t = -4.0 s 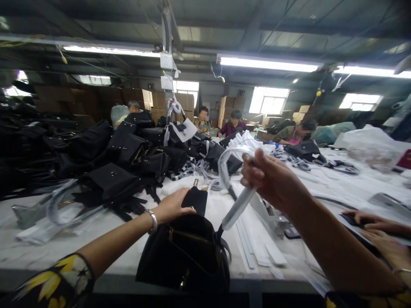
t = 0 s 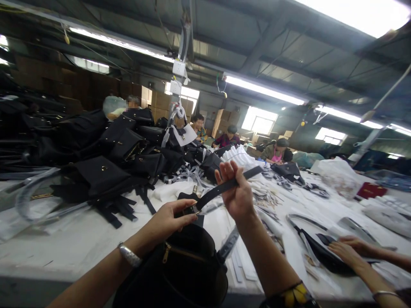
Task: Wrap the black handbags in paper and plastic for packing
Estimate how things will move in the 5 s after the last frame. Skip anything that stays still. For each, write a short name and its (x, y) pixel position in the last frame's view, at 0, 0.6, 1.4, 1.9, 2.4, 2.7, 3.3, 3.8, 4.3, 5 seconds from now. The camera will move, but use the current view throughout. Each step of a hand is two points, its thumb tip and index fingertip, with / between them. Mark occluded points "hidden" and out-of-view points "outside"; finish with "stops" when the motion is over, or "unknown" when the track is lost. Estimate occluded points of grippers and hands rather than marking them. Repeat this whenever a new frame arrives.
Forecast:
black handbag with plastic-wrapped strap: (179, 269) (188, 270) (190, 270) (187, 270) (188, 276) (185, 275) (177, 270) (182, 268) (182, 268) (172, 260)
left hand: (197, 216)/(198, 204) (209, 228)/(205, 231) (202, 222)/(203, 213) (202, 218)/(199, 219) (203, 219)/(198, 219) (202, 221)/(198, 219) (186, 222)/(185, 210) (190, 225)/(189, 212) (185, 219)/(188, 210) (115, 209)/(113, 205)
right hand: (240, 166)/(229, 163) (265, 163)/(242, 166) (229, 206)/(221, 206) (212, 212)/(210, 211) (199, 215)/(200, 225) (215, 193)/(212, 194) (221, 179)/(220, 191) (194, 210)/(206, 219) (185, 230)/(173, 203) (191, 214)/(185, 206)

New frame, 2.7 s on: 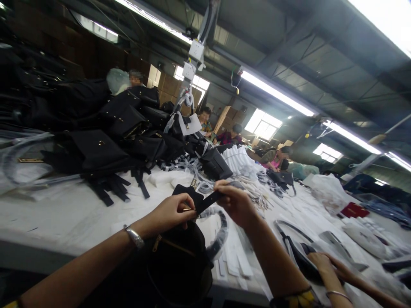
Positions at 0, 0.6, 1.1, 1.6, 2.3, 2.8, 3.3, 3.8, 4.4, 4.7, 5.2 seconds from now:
black handbag with plastic-wrapped strap: (177, 264) (170, 259) (174, 257) (174, 256) (164, 247) (171, 240) (166, 248) (170, 256) (169, 257) (170, 259) (171, 261)
left hand: (199, 213)/(194, 211) (184, 211)/(183, 200) (187, 215)/(187, 202) (183, 208)/(186, 200) (112, 186)/(110, 182) (173, 191)/(176, 185) (170, 213)/(173, 206) (167, 219)/(164, 206) (168, 224)/(168, 213) stops
right hand: (219, 188)/(215, 189) (231, 175)/(225, 187) (194, 201)/(204, 212) (181, 219)/(172, 190) (189, 204)/(184, 195) (185, 169)/(189, 177) (200, 184)/(203, 197) (173, 211)/(179, 220) (169, 214)/(173, 222) (171, 214)/(174, 221) (176, 217)/(179, 223)

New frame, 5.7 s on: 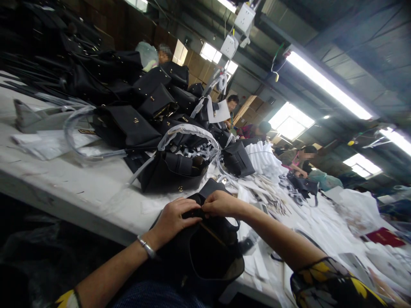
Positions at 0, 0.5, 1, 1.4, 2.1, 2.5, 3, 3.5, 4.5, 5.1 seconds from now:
black handbag with plastic-wrapped strap: (204, 252) (205, 250) (206, 242) (202, 251) (199, 246) (206, 240) (229, 242) (234, 248) (232, 251) (224, 245)
left hand: (199, 220)/(200, 210) (200, 217)/(200, 209) (199, 213)/(197, 205) (197, 207)/(195, 195) (151, 202)/(148, 193) (205, 203)/(201, 191) (222, 180)/(222, 182) (245, 217)/(239, 206) (246, 214)/(239, 198) (253, 210)/(244, 198)
right hand: (205, 210)/(207, 217) (204, 211)/(207, 221) (203, 213)/(203, 215) (197, 221)/(198, 207) (205, 214)/(197, 202) (280, 208)/(287, 190) (275, 192)/(263, 195) (266, 222)/(252, 210) (244, 221)/(240, 200) (222, 216)/(226, 198)

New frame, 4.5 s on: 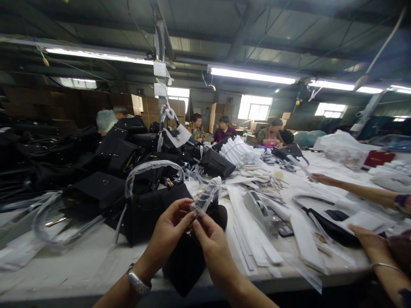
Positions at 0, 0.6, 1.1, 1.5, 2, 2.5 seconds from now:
black handbag with plastic-wrapped strap: (191, 252) (192, 251) (190, 247) stops
left hand: (196, 214)/(193, 203) (201, 208)/(201, 200) (170, 222)/(176, 217) (172, 264)/(170, 255) (169, 243)/(172, 239) (172, 242)/(173, 240)
right hand: (193, 221)/(191, 205) (186, 226)/(188, 209) (191, 233)/(188, 218) (194, 239)/(187, 233) (181, 240)/(184, 223) (179, 242)/(178, 237)

